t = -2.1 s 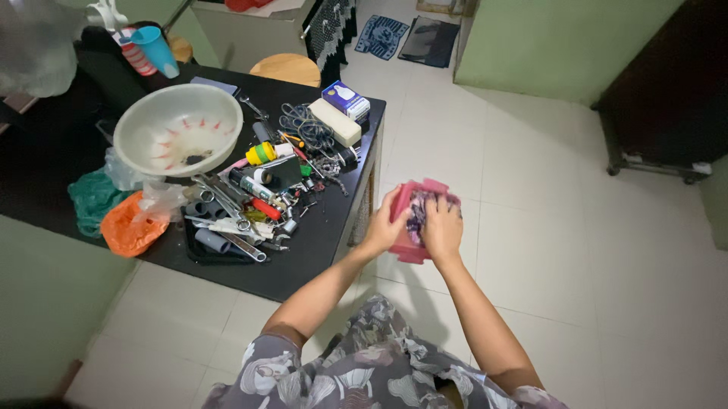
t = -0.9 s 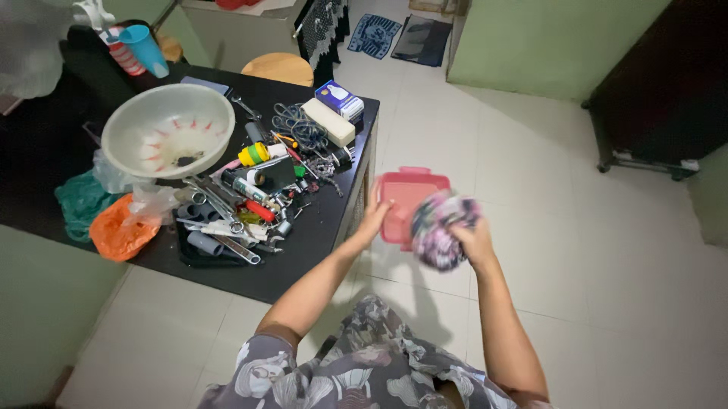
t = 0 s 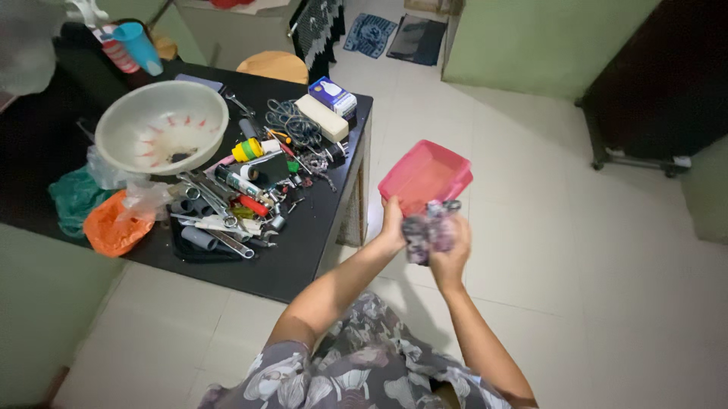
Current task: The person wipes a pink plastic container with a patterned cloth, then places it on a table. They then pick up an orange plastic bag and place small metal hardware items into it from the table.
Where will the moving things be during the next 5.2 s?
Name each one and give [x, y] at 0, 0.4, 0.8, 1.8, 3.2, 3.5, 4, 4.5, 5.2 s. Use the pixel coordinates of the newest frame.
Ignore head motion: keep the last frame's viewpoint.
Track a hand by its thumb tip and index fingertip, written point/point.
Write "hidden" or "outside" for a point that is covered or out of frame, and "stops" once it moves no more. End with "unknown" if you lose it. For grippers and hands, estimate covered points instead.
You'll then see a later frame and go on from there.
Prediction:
pink plastic container: [425, 180] [420, 176] [424, 214] [400, 238] [394, 276] [385, 243] [435, 199] [419, 201] [426, 265]
floral patterned cloth: [431, 231] [437, 222] [484, 219] [459, 252] [448, 250] [433, 249] [458, 247] [463, 235] [461, 216]
left hand: [399, 196]/[401, 189] [399, 195]/[421, 193] [394, 214]/[398, 185] [393, 217]/[416, 195] [406, 242]/[441, 211] [425, 229]/[458, 208] [404, 188]/[399, 164] [396, 191]/[395, 182] [421, 234]/[430, 222]
right hand: [433, 235]/[441, 218] [442, 232]/[453, 214] [484, 205]/[482, 201] [462, 240]/[458, 231] [446, 240]/[444, 234] [421, 255]/[436, 233] [457, 233]/[462, 235] [467, 225]/[468, 221] [454, 210]/[453, 207]

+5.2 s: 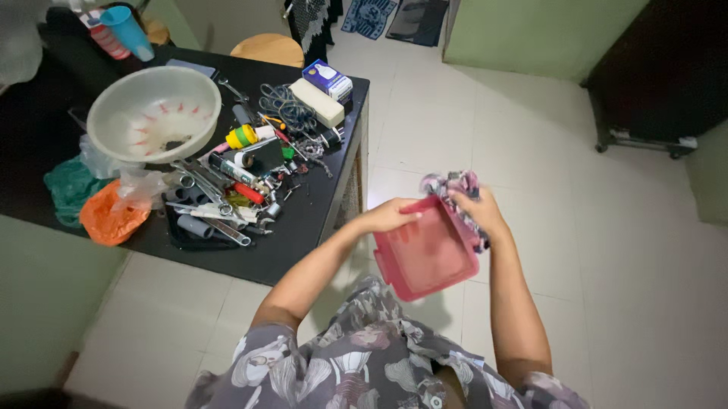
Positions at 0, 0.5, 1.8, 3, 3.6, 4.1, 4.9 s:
pink plastic container: [424, 249] [441, 231] [413, 203] [414, 199] [413, 201] [408, 195] [400, 184]
floral patterned cloth: [460, 199] [470, 183] [454, 181] [449, 201] [459, 180] [449, 189] [434, 218]
left hand: [419, 217]/[428, 205] [424, 208]/[428, 196] [397, 189]/[399, 180] [396, 182]/[395, 172] [395, 190]/[395, 182] [391, 182]/[392, 178] [386, 181]/[388, 172]
right hand: [453, 192]/[452, 190] [457, 192]/[441, 187] [444, 183]/[423, 174] [442, 180]/[425, 170] [442, 180]/[435, 169] [440, 184]/[434, 175] [433, 188]/[428, 177]

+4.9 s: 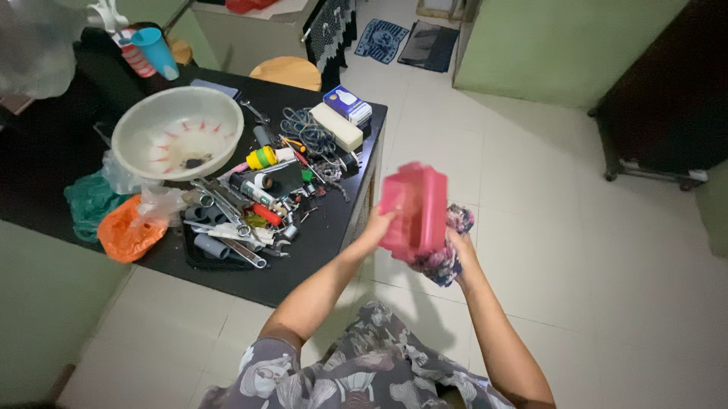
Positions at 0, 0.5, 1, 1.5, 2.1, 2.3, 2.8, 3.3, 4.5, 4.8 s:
pink plastic container: [413, 212] [420, 222] [424, 239] [407, 215] [414, 220] [405, 196] [429, 187] [422, 182] [408, 164] [419, 179]
floral patterned cloth: [448, 250] [461, 232] [465, 211] [451, 242] [470, 210] [455, 222] [449, 243] [451, 235] [469, 205] [460, 177]
left hand: [399, 210]/[401, 200] [405, 216]/[404, 211] [410, 221]/[411, 214] [397, 207]/[397, 201] [396, 205]/[393, 197] [385, 191]/[383, 184] [409, 181]/[407, 177] [405, 182]/[405, 171] [382, 167]/[377, 157] [392, 168]/[381, 155]
right hand: [448, 220]/[442, 209] [456, 222]/[450, 206] [459, 220]/[446, 214] [448, 230]/[446, 216] [459, 215]/[460, 208] [448, 229]/[453, 216] [464, 198]/[455, 186] [455, 199]/[444, 187] [464, 210]/[465, 203] [461, 172]/[468, 164]

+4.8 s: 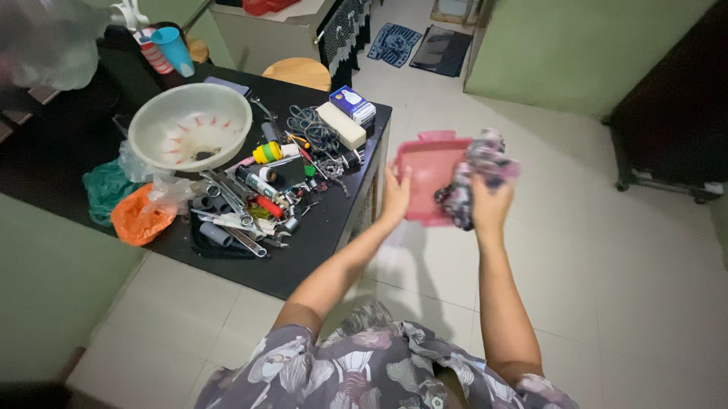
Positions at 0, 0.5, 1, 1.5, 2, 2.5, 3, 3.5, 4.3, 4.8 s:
pink plastic container: [432, 178] [430, 197] [419, 199] [427, 213] [444, 190] [447, 212] [439, 219] [439, 226] [447, 219] [438, 218]
floral patterned cloth: [474, 177] [424, 181] [433, 197] [427, 206] [444, 205] [442, 205] [438, 206] [441, 214] [436, 231] [433, 231]
left hand: [406, 167]/[395, 154] [403, 174]/[401, 159] [401, 169]/[399, 156] [413, 189]/[409, 168] [436, 203]/[436, 171] [421, 188]/[422, 173] [416, 188]/[417, 179] [422, 196]/[423, 189] [426, 192]/[427, 181] [417, 192]/[416, 181]
right hand: [476, 172]/[483, 164] [426, 196]/[424, 174] [428, 192]/[433, 183] [423, 212]/[431, 193] [422, 218]/[428, 210] [439, 206]/[451, 192] [433, 215]/[446, 193] [436, 226]/[445, 210] [436, 225]/[434, 218] [430, 228]/[431, 219]

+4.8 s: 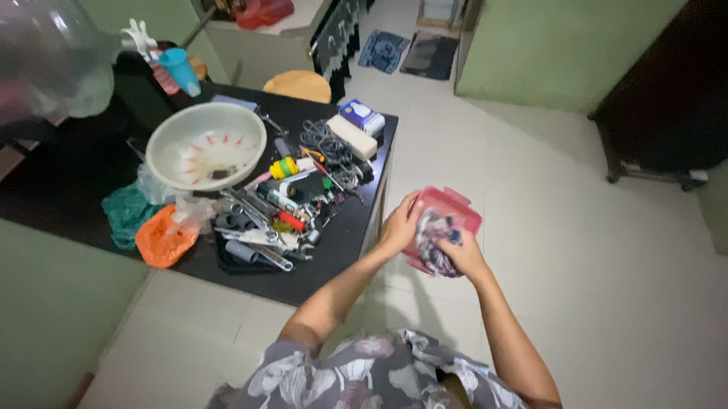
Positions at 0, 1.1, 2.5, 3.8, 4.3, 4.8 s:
pink plastic container: [441, 228] [437, 224] [448, 237] [436, 221] [442, 226] [433, 215]
floral patterned cloth: [437, 241] [431, 216] [439, 233] [428, 228] [432, 219] [419, 223]
left hand: [420, 203]/[418, 192] [422, 199]/[420, 182] [428, 208]/[425, 196] [417, 203]/[411, 189] [419, 202]/[415, 190] [410, 195]/[405, 184]
right hand: [434, 238]/[434, 229] [429, 231]/[432, 208] [432, 237]/[443, 221] [428, 241]/[427, 218] [430, 229]/[432, 211] [425, 237]/[417, 225]

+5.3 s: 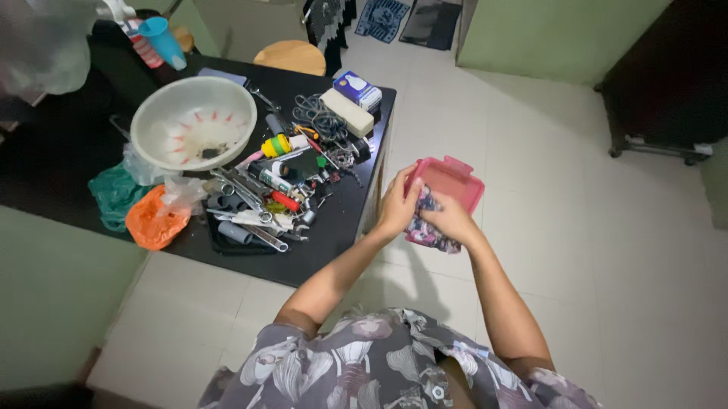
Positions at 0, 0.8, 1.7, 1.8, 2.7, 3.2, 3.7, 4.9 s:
pink plastic container: [444, 199] [449, 196] [452, 198] [449, 199] [455, 189] [439, 176] [458, 191] [464, 185]
floral patterned cloth: [429, 224] [427, 204] [430, 210] [431, 216] [455, 195] [513, 191] [526, 177] [496, 220]
left hand: [418, 179]/[415, 164] [429, 176]/[425, 161] [428, 176]/[425, 165] [422, 176]/[419, 165] [445, 192]/[440, 161] [417, 155]/[412, 141] [428, 160]/[429, 153] [451, 187]/[453, 165]
right hand: [425, 210]/[423, 195] [423, 212]/[428, 190] [428, 218]/[429, 195] [429, 213]/[432, 193] [438, 206]/[447, 190] [520, 186]/[516, 173] [516, 180]/[516, 178] [504, 206]/[503, 189]

